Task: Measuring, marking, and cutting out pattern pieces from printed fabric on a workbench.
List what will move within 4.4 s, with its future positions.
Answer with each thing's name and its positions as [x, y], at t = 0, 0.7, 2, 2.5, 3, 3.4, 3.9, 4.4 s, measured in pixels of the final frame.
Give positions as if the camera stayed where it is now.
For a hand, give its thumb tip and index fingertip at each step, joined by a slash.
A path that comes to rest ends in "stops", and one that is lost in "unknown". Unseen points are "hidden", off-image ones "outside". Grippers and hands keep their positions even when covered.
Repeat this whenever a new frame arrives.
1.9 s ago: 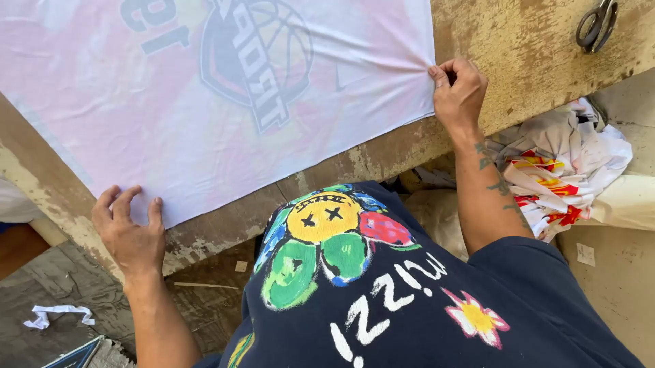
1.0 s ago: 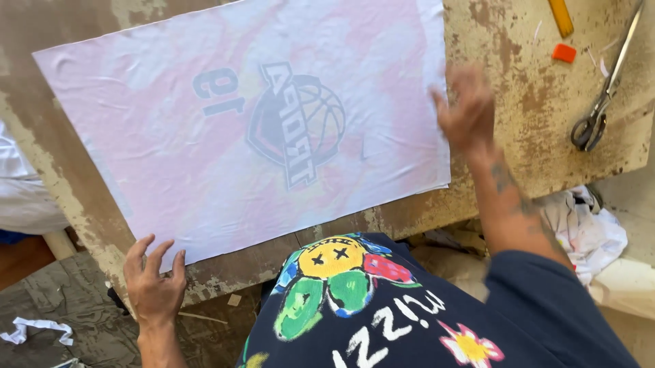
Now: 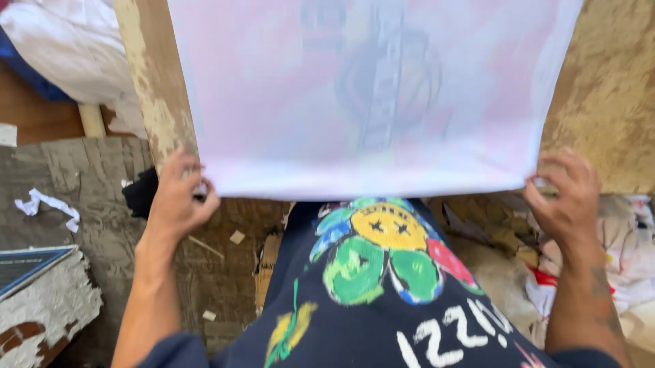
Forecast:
pale pink printed fabric: [368, 82] [371, 79] [374, 85] [378, 85] [378, 62] [374, 63] [385, 57] [406, 54]
left hand: [213, 190]/[206, 192] [205, 60]/[180, 35] [193, 42]/[163, 17] [187, 40]/[183, 34] [211, 40]/[189, 16] [278, 82]/[243, 38] [278, 79]/[242, 33] [345, 76]/[336, 43]
right hand: [532, 179]/[535, 179] [538, 58]/[560, 37] unknown

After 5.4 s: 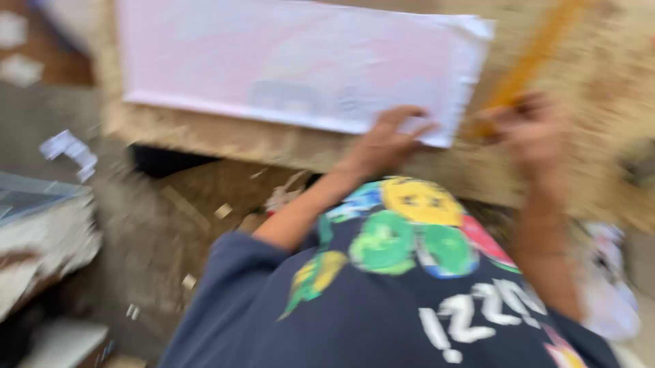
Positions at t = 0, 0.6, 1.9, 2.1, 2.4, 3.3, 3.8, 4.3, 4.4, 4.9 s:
yellow-orange ruler: [532, 59] [410, 128] [418, 124] [398, 111] [417, 121] [417, 123] [417, 122] [406, 119] [408, 117] [406, 108]
red tailor's chalk: hidden hidden [447, 195] [497, 140] [509, 114] [517, 115] [520, 111] hidden hidden hidden
left hand: [422, 145]/[433, 125] [405, 150]/[417, 96] [395, 166]/[413, 174] [447, 168]/[439, 165] [460, 126]/[469, 118] [431, 155]/[431, 126] [430, 156]/[433, 125] [431, 158]/[434, 123] [425, 154]/[427, 123] [420, 141]/[422, 120]
right hand: [481, 111]/[505, 103] [555, 98]/[554, 92] [451, 194]/[454, 193] [498, 143]/[504, 148] [513, 108]/[515, 112] [518, 120]/[523, 121] [516, 120]/[523, 120] [459, 117]/[456, 110] [436, 119]/[435, 115] [419, 108]/[421, 104]

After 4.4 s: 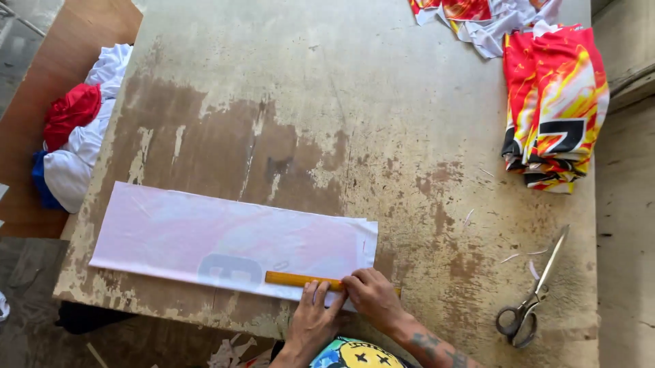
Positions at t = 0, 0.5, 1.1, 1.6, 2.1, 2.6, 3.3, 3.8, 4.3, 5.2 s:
yellow-orange ruler: [330, 284] [327, 277] [347, 303] [341, 302] [352, 296] [348, 295] stops
red tailor's chalk: hidden hidden [456, 298] [438, 311] [418, 323] [398, 336] [384, 278] [354, 248] [356, 244] [360, 236]
left hand: [346, 317]/[344, 290] [339, 306]/[340, 287] [357, 339]/[359, 311] [343, 352]/[346, 325] [343, 295]/[339, 266] [350, 296]/[349, 262] stops
right hand: [348, 287]/[347, 285] [338, 277]/[339, 274] [455, 299]/[450, 286] [380, 321]/[384, 309] [352, 343]/[363, 341] [413, 316]/[391, 323] [385, 280]/[387, 273] [353, 240]/[356, 243] unknown

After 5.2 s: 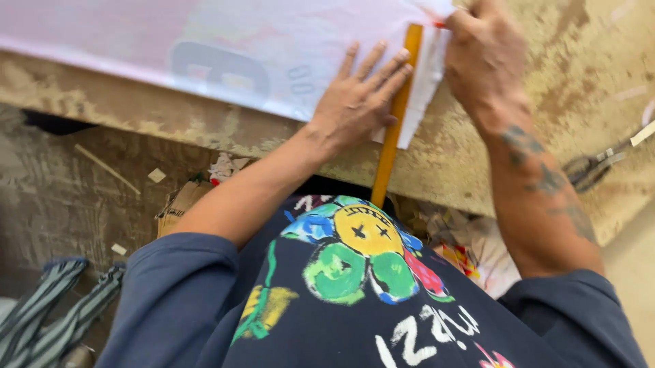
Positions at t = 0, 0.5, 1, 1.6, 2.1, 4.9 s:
yellow-orange ruler: [396, 114] [427, 229] [450, 313] [368, 119] [370, 117] [282, 100]
left hand: [393, 120]/[410, 66] [583, 283]/[609, 258] [559, 320]/[594, 324] [366, 123]/[389, 69] [368, 121]/[391, 67] [282, 106]/[293, 45]

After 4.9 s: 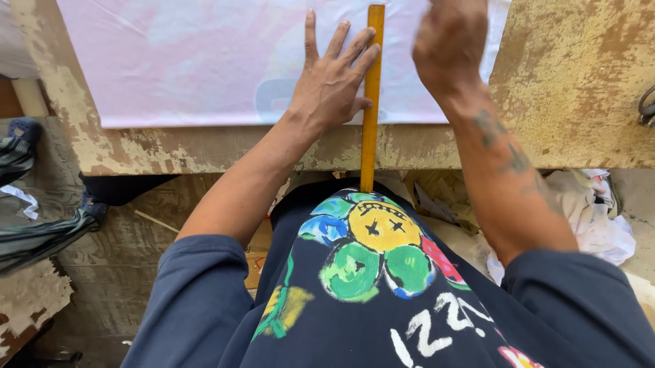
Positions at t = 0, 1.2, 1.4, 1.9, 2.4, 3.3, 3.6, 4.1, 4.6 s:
yellow-orange ruler: [372, 98] [442, 43] outside [492, 60] [489, 37] [484, 39] [484, 39] [481, 40] [511, 36]
red tailor's chalk: hidden hidden hidden hidden hidden hidden [562, 56] [563, 56] [439, 7]
left hand: [371, 104]/[377, 46] [340, 110]/[326, 84] [447, 117]/[450, 80] [424, 89]/[431, 54] [439, 80]/[434, 41] [436, 88]/[432, 46] [434, 94]/[432, 46] [434, 97]/[432, 46] [437, 102]/[430, 47]

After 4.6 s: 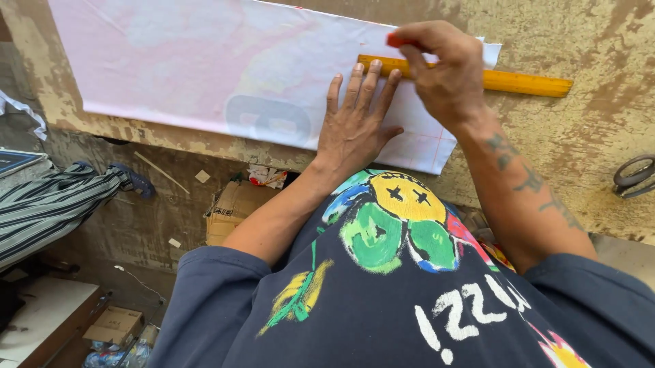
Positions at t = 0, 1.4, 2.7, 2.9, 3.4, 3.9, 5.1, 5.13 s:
yellow-orange ruler: [485, 79] [478, 75] [355, 69] [358, 72] [430, 16] outside stops
red tailor's chalk: [395, 40] [505, 133] [360, 18] [357, 20] [399, 151] [487, 17] [448, 104] [448, 105]
left hand: [400, 128]/[395, 74] [360, 136]/[363, 97] [332, 74]/[345, 17] [334, 74]/[346, 16] [373, 55]/[383, 0] [411, 179]/[403, 153] [493, 135]/[481, 111] [493, 135]/[482, 112]
right hand: [401, 43]/[396, 37] [470, 127]/[484, 123] [356, 7]/[364, 22] [353, 19]/[361, 30] [393, 155]/[404, 157] [486, 24]/[499, 6] [451, 108]/[457, 97] [451, 108]/[457, 98]

